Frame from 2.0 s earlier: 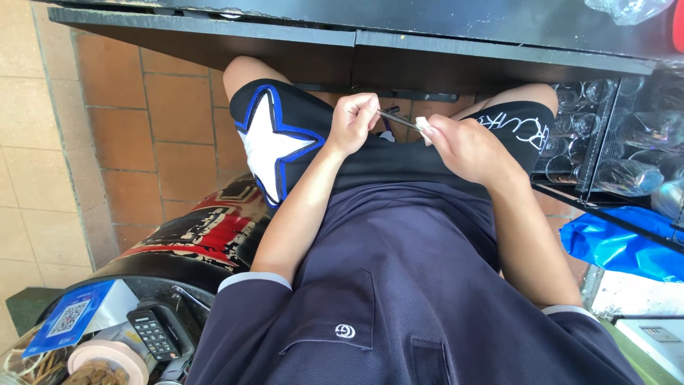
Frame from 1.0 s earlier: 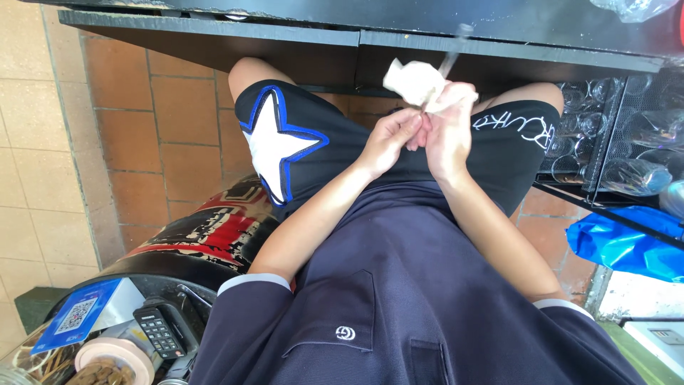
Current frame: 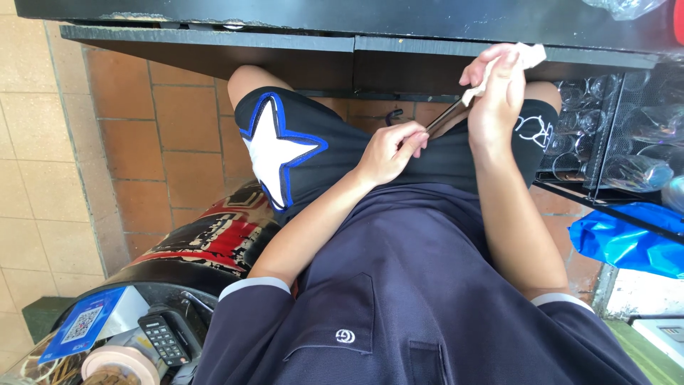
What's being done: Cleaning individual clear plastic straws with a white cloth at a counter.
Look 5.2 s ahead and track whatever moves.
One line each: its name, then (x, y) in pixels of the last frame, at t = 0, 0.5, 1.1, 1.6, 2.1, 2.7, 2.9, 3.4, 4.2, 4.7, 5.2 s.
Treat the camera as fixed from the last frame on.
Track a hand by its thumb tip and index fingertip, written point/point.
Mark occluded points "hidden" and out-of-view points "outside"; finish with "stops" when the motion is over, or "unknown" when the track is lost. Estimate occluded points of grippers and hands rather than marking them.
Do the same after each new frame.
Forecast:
white cloth: (508, 64) (455, 90) (417, 116) (471, 90) (464, 76) (425, 114) (426, 116) (466, 92) (454, 91) (426, 119) (397, 141)
clear plastic straw: (454, 108) (450, 93) (433, 95) (473, 91) (449, 94) (439, 97) (443, 95) (466, 92) (451, 90) (435, 98) (381, 119)
left hand: (425, 137)/(426, 144) (415, 131)/(412, 141) (405, 131)/(408, 130) (422, 132)/(420, 138) (411, 133)/(410, 139) (404, 133)/(408, 133) (404, 132)/(409, 128) (419, 129)/(417, 135) (409, 128)/(408, 131) (399, 133)/(394, 131) (363, 95)/(366, 81)
right hand: (515, 56)/(482, 63) (449, 84)/(431, 89) (408, 113)/(391, 115) (474, 83)/(446, 85) (460, 69)/(434, 77) (418, 110)/(400, 114) (418, 112)/(400, 116) (471, 85)/(441, 87) (454, 84)/(428, 92) (419, 115)/(407, 125) (390, 141)/(389, 147)

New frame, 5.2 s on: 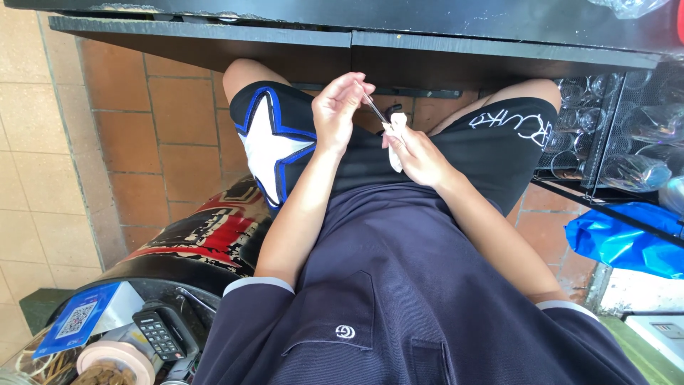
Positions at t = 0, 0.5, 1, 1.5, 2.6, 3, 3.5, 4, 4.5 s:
white cloth: (395, 137) (397, 130) (392, 118) (399, 123) (412, 125) (416, 125) (426, 127) (415, 127) (402, 117)
clear plastic straw: (379, 114) (388, 115) (381, 109) (365, 79) outside outside stops
left hand: (361, 91)/(364, 76) (374, 94)/(375, 82) (375, 96)/(376, 85) (347, 56)/(346, 43) outside outside outside outside (325, 75)/(323, 85)
right hand: (388, 137)/(387, 144) (391, 129)/(388, 137) (387, 120)/(384, 121) (395, 127)/(391, 130) (405, 126)/(393, 133) (409, 125)/(398, 129) (436, 111)/(428, 100) (420, 109)/(417, 112) (418, 113)/(422, 123)

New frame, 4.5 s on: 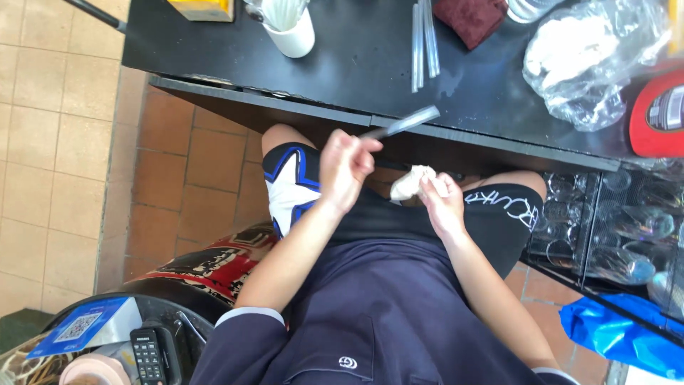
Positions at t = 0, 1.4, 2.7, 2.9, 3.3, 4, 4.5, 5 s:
white cloth: (413, 182) (475, 161) (452, 167) (430, 179) (461, 169) (429, 180) (406, 196) (404, 197)
clear plastic straw: (393, 128) (456, 177) (452, 169) (448, 166) (453, 169) (449, 164) (404, 176) (393, 175)
left hand: (354, 139)/(352, 145) (425, 196)/(433, 195) (416, 187)/(421, 195) (413, 185)/(421, 187) (419, 186)/(424, 195) (411, 188)/(419, 185) (401, 168)/(408, 155) (380, 157)/(374, 139)
right hand: (426, 180)/(429, 189) (491, 153)/(475, 150) (465, 161)/(448, 162) (441, 170)/(423, 172) (485, 158)/(462, 158) (441, 169)/(421, 174) (410, 189)/(406, 188) (404, 192)/(404, 194)

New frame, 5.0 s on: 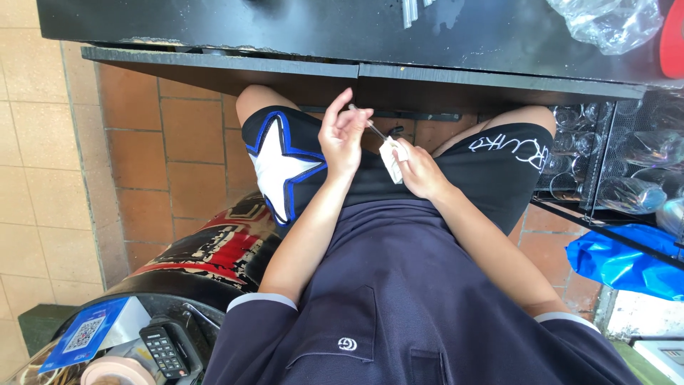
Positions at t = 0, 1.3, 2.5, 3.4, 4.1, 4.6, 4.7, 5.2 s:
white cloth: (393, 157) (394, 154) (418, 135) (422, 114) (423, 129) (477, 103) (481, 105) (427, 120)
clear plastic straw: (379, 134) (387, 133) (369, 102) (427, 121) (435, 117) (445, 128) (446, 128) (437, 109)
left hand: (361, 116)/(352, 96) (375, 119)/(376, 108) (326, 105)/(332, 99) (384, 127)/(380, 128) (413, 159)/(418, 151) (413, 151)/(418, 160) (411, 148)/(412, 159) (401, 139)/(405, 147)
right hand: (393, 151)/(393, 153) (395, 147)/(396, 149) (424, 129)/(414, 127) (425, 129)/(428, 120) (428, 129)/(418, 118) (485, 95)/(470, 100) (488, 96)/(474, 100) (422, 126)/(410, 116)

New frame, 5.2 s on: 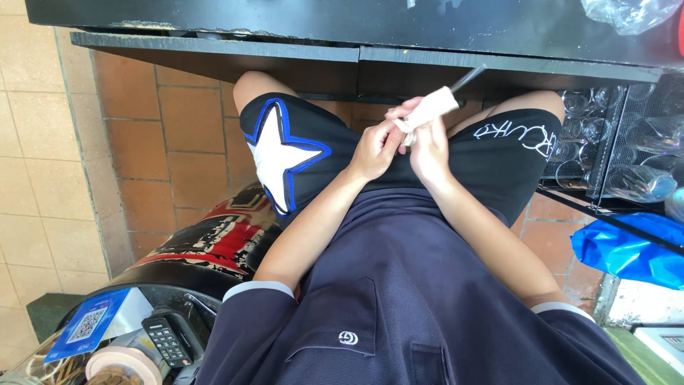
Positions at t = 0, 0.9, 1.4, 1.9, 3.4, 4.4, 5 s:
white cloth: (430, 109) (440, 104) (470, 97) (478, 73) (489, 99) (480, 91) (428, 124)
clear plastic straw: (440, 97) (454, 105) (441, 117) (445, 105) (447, 121) (441, 119) (437, 105)
left hand: (402, 128)/(407, 137) (412, 134)/(415, 137) (413, 133)/(411, 141) (410, 130)/(409, 141) (418, 137)/(415, 152) (415, 135)/(410, 151) (395, 118)/(408, 116)
right hand: (425, 115)/(413, 105) (419, 112)/(415, 104) (440, 102)/(435, 99) (467, 94)/(453, 75) (517, 78)/(486, 98) (480, 80)/(470, 79) (426, 115)/(416, 120)

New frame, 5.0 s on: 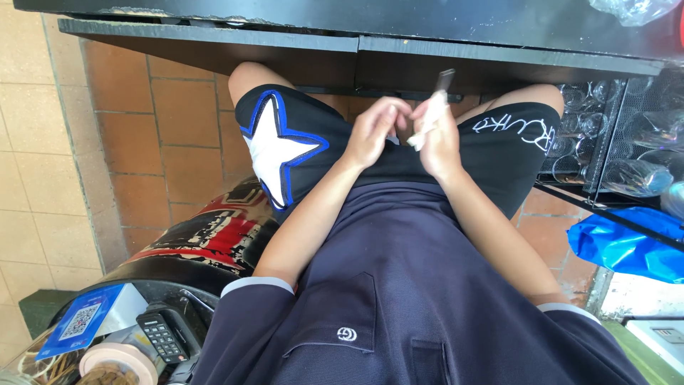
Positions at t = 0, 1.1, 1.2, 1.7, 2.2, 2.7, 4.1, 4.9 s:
white cloth: (429, 118) (398, 126) (398, 130) (383, 135) (394, 133) (386, 126) (388, 128) (390, 139)
clear plastic straw: (438, 98) (390, 107) (388, 108) (378, 112) (395, 116) hidden hidden (389, 117)
left hand: (395, 112)/(408, 109) (384, 104)/(386, 92) (387, 106)/(389, 95) (354, 90)/(347, 71) (387, 107)/(389, 92) (382, 103)/(382, 96) (381, 102)/(380, 95) (378, 98)/(382, 89)
right hand: (426, 109)/(417, 114) (414, 114)/(394, 105) (414, 114)/(390, 110) (392, 127)/(394, 134) (401, 122)/(398, 129) (394, 121)/(397, 126) (392, 125)/(395, 125) (394, 128)/(388, 136)

